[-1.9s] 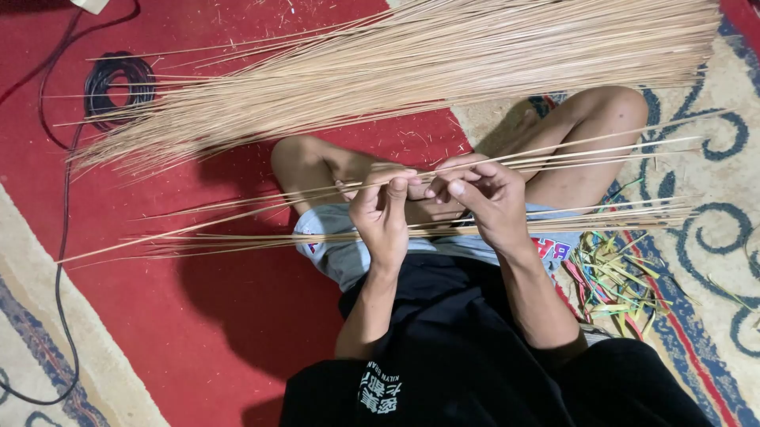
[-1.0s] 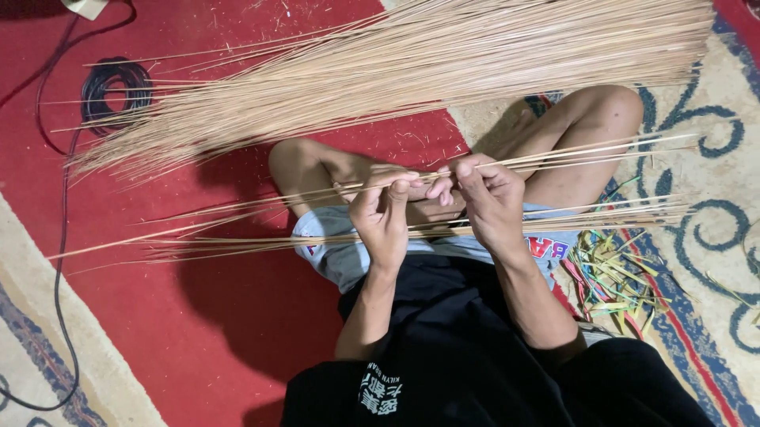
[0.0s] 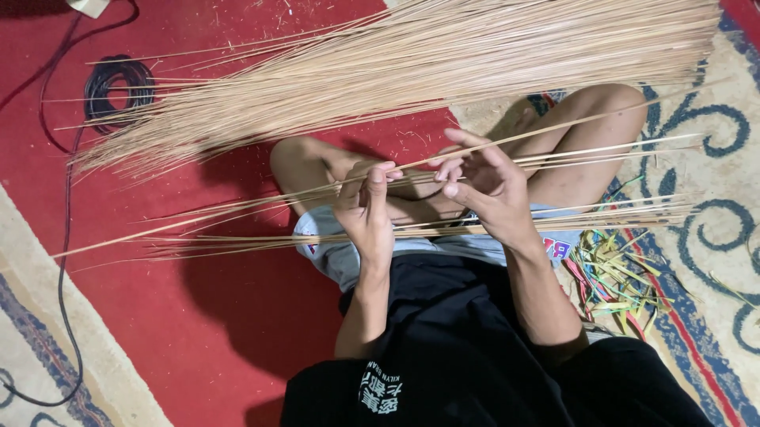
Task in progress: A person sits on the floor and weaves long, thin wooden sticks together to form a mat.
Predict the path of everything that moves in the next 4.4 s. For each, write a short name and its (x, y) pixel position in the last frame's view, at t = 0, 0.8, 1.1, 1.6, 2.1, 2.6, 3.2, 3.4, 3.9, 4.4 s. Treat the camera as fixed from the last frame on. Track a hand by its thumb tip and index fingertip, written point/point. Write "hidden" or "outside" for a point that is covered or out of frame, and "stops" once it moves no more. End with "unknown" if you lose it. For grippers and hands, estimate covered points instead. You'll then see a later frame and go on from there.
long thin wooden stick: (386, 171) (396, 199) (377, 182) (385, 179) (377, 177) (374, 173) (374, 183) (367, 181) (341, 189) (335, 187)
left hand: (377, 169)/(390, 167) (432, 184)/(444, 184) (403, 175)/(417, 175) (402, 172)/(416, 171) (372, 173)/(380, 174) (357, 169)/(368, 171) (387, 171)/(411, 170) (396, 169)/(416, 166) (371, 174)/(411, 168) (359, 178)/(396, 171)
right hand: (439, 187)/(450, 129) (475, 143)/(464, 164) (444, 192)/(457, 137) (437, 184)/(437, 189) (474, 175)/(471, 183) (431, 189)/(467, 103) (463, 150)/(437, 159) (445, 163)/(438, 173) (471, 149)/(468, 137) (484, 146)/(481, 132)

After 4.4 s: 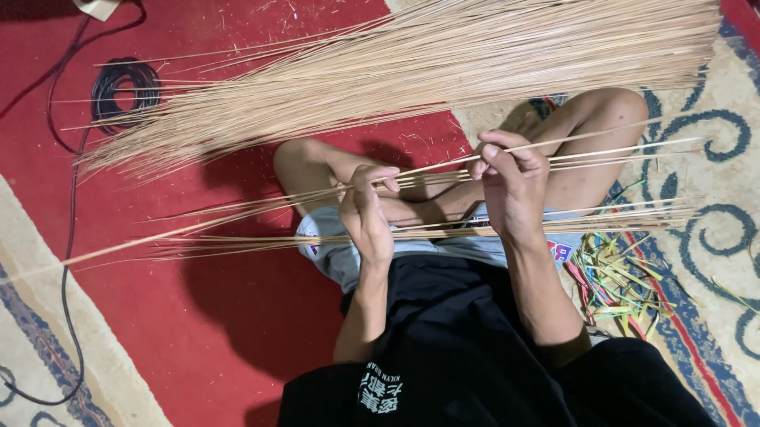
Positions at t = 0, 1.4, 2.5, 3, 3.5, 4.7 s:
long thin wooden stick: (338, 189) (333, 192) (329, 191) (331, 187) (325, 196) (309, 213)
left hand: (362, 180)/(398, 173) (401, 172)/(416, 169) (384, 179)/(407, 180) (379, 177)/(400, 178) (385, 179)/(399, 182) (429, 186)/(419, 177)
right hand: (485, 149)/(482, 135) (482, 161)/(475, 143) (457, 182)/(447, 180) (458, 182)/(450, 177) (456, 176)/(448, 172) (472, 160)/(464, 170)

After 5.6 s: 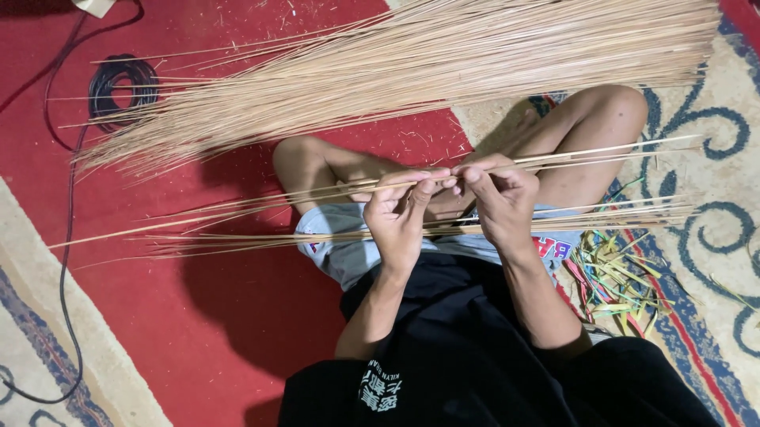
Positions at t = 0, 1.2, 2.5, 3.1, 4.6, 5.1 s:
long thin wooden stick: (315, 200) (313, 209) (297, 195) (297, 181) hidden hidden
left hand: (439, 176)/(432, 175) (430, 179)/(440, 158) (439, 174)/(437, 171) (411, 167)/(424, 159) (394, 190)/(398, 182) (396, 188)/(399, 183)
right hand: (470, 167)/(464, 171) (481, 170)/(478, 150) (472, 179)/(478, 167) (496, 170)/(486, 166) (492, 180)/(502, 177) (493, 178)/(500, 178)

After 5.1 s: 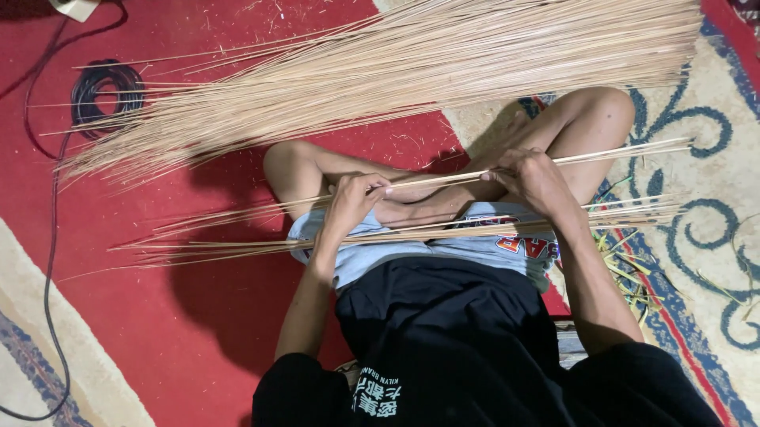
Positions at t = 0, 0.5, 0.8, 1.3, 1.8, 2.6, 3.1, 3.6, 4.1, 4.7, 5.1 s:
long thin wooden stick: hidden hidden hidden hidden hidden (449, 133) (535, 159) (535, 200) (591, 208) (591, 169) (587, 169)
left hand: (390, 191)/(392, 186) (388, 189)/(390, 182) (382, 166)/(387, 161) (355, 111)/(355, 96) (353, 86)/(349, 82) (254, 162)/(213, 172) (365, 168)/(370, 161) (336, 167)/(351, 158) (381, 178)/(407, 180) (383, 194)/(399, 188) (357, 207)/(366, 199)
right hand: (486, 179)/(493, 179) (483, 180)/(488, 175) (484, 128)/(480, 122) (441, 97)/(440, 91) (445, 71)/(443, 70) (563, 87)/(554, 86) (466, 143)/(456, 138) (437, 164)/(433, 152) (437, 171)/(434, 162) (423, 186)/(426, 172) (430, 188)/(429, 187)

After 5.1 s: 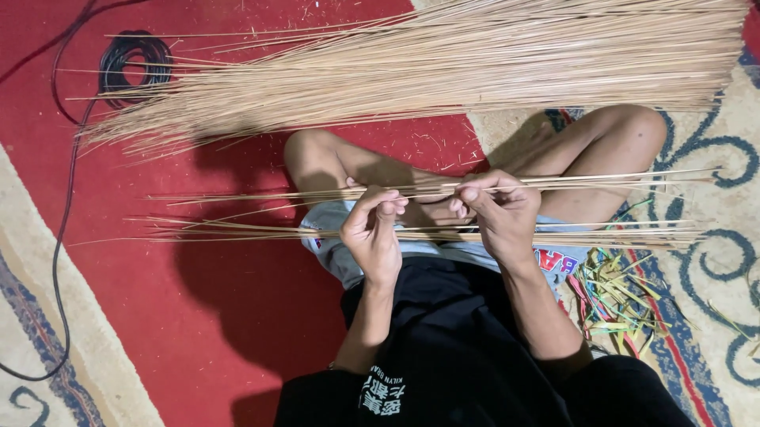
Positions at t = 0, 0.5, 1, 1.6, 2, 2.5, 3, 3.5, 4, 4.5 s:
long thin wooden stick: (629, 183) (622, 200) (616, 214) (589, 202) (553, 196) (517, 194) (499, 184) (458, 193) (460, 191) (449, 189)
left hand: (388, 199)/(397, 193) (396, 212)/(408, 201) (419, 200)/(426, 199) (422, 195)/(430, 197) (423, 189)/(435, 189) (422, 189)/(438, 190) (392, 190)/(425, 186) (425, 192)/(445, 192) (428, 188)/(447, 191) (412, 188)/(428, 190)
right hand: (461, 188)/(460, 186) (457, 197)/(456, 197) (463, 199)/(458, 203) (469, 196)/(463, 199) (464, 187)/(458, 170) (461, 185)/(456, 172) (481, 176)/(471, 164) (467, 183)/(462, 168) (480, 181)/(471, 163) (473, 183)/(469, 165)

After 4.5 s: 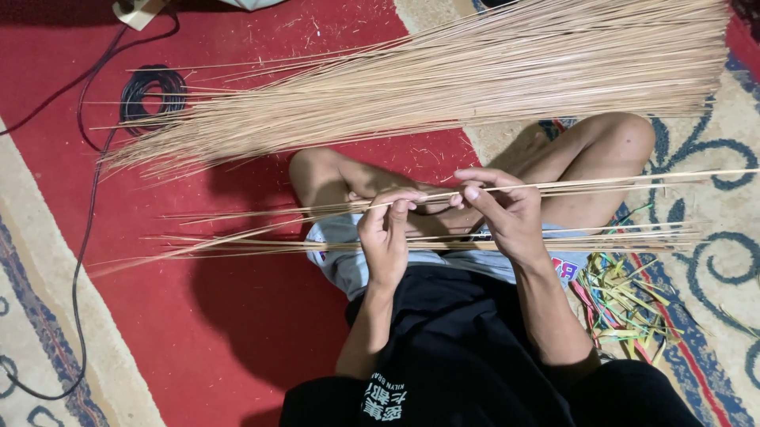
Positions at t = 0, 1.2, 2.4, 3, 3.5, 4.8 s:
long thin wooden stick: (439, 196) (439, 195) (436, 198) (423, 196) stops
right hand: (463, 190)/(458, 173) (478, 189)/(469, 179) (480, 188)/(468, 175) (475, 186)/(470, 169) (477, 183)/(468, 174) (475, 181)/(473, 164)

